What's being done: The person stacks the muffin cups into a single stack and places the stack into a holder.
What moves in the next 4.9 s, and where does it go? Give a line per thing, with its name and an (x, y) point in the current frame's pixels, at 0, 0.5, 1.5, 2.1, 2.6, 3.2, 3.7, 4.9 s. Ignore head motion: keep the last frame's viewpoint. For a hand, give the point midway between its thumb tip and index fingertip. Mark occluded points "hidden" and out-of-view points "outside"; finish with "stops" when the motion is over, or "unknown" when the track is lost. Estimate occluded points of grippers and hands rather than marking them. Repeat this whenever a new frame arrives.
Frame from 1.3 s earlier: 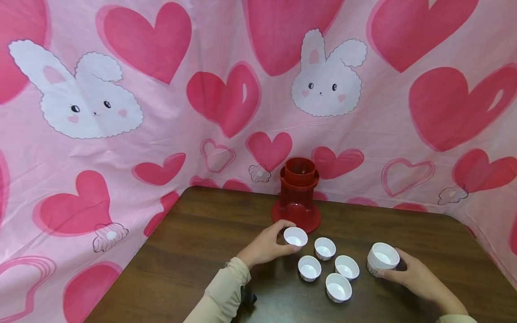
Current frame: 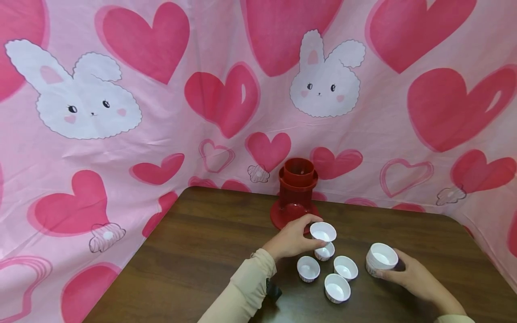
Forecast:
white paper muffin cup: (322, 233) (337, 232) (372, 244) (385, 254) (382, 262) stops
left hand: (326, 235) (340, 235) (377, 246) (391, 256) (386, 263) (370, 268) (335, 263) (307, 275)

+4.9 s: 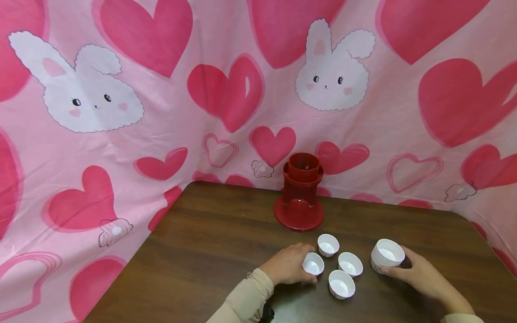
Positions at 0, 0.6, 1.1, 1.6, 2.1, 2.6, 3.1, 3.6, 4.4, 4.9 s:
white paper muffin cup: (313, 265) (312, 262) (318, 254) (334, 246) (344, 235) (359, 230) (372, 236) (384, 241) (392, 249) (390, 253)
left hand: (316, 270) (317, 267) (324, 258) (339, 248) (347, 237) (362, 231) (374, 238) (389, 244) (397, 253) (390, 254)

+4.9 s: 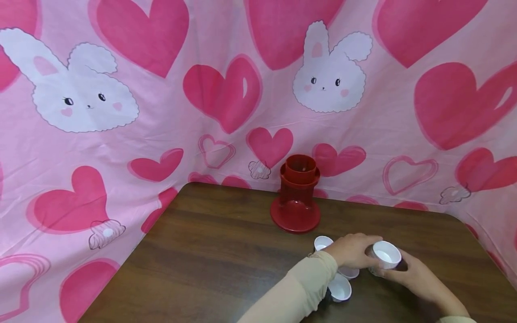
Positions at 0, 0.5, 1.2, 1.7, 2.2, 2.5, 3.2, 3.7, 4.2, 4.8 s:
white paper muffin cup: (323, 244) (323, 244) (325, 245) (325, 240) (328, 238) (332, 236) (338, 234) (355, 232) (369, 234) (386, 245)
left hand: (386, 254) (338, 238) (330, 246) (330, 243) (331, 242) (335, 239) (345, 237) (361, 232) (375, 235) (394, 247)

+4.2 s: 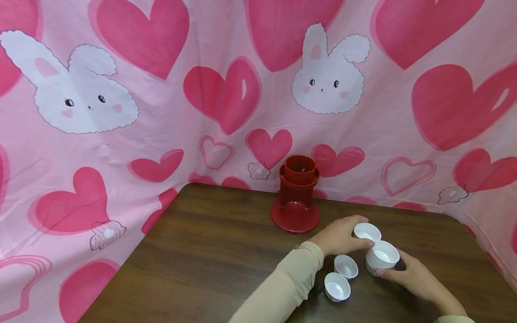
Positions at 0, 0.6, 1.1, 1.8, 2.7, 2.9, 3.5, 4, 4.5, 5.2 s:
white paper muffin cup: (367, 233) (384, 244) (385, 252) stops
white paper muffin cup: (337, 288) (337, 288) (337, 288) (337, 288) (342, 294) (344, 299) (342, 298) (334, 271) (329, 258) (338, 243)
left hand: (373, 234) (392, 246) (391, 254) (371, 261) (351, 301) (352, 305) (350, 305) (341, 277) (335, 264) (346, 247)

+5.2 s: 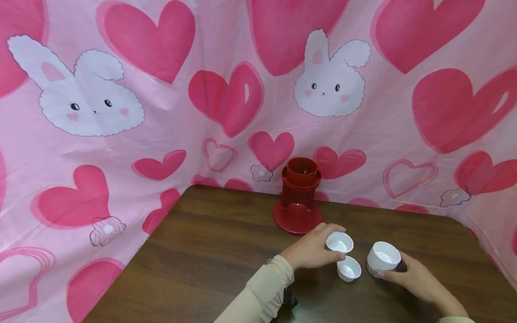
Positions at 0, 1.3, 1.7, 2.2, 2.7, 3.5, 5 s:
white paper muffin cup: (339, 243) (383, 243) (389, 244) (387, 253) stops
white paper muffin cup: (349, 269) (349, 269) (349, 269) (349, 269) (349, 269) (347, 270) (351, 248)
left hand: (347, 246) (390, 245) (396, 248) (395, 255) (393, 253) (361, 265) (359, 249)

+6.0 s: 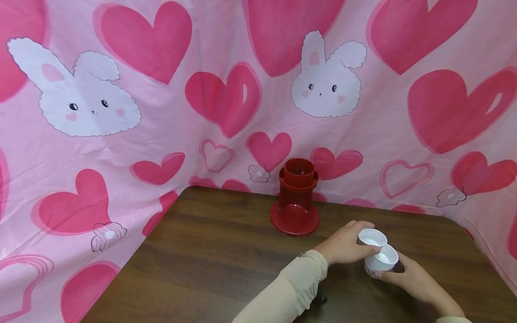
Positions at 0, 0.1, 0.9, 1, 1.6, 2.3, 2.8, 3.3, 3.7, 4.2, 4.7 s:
white paper muffin cup: (372, 239) (375, 241) (389, 250) (386, 251) (384, 253) (377, 251) (366, 238) (356, 213) (342, 189) (328, 167) (314, 148)
stack of white muffin cups: (379, 266) (379, 266) (379, 266) (379, 266) (379, 266) (372, 265) (361, 255) (349, 229) (335, 206) (322, 185) (308, 165)
left hand: (379, 241) (383, 244) (397, 252) (396, 253) (388, 253) (378, 249) (364, 238) (352, 212) (336, 189) (320, 169) (305, 151)
right hand: (384, 264) (384, 264) (383, 267) (383, 266) (383, 264) (381, 259) (370, 245) (361, 219) (346, 195) (330, 173) (316, 154)

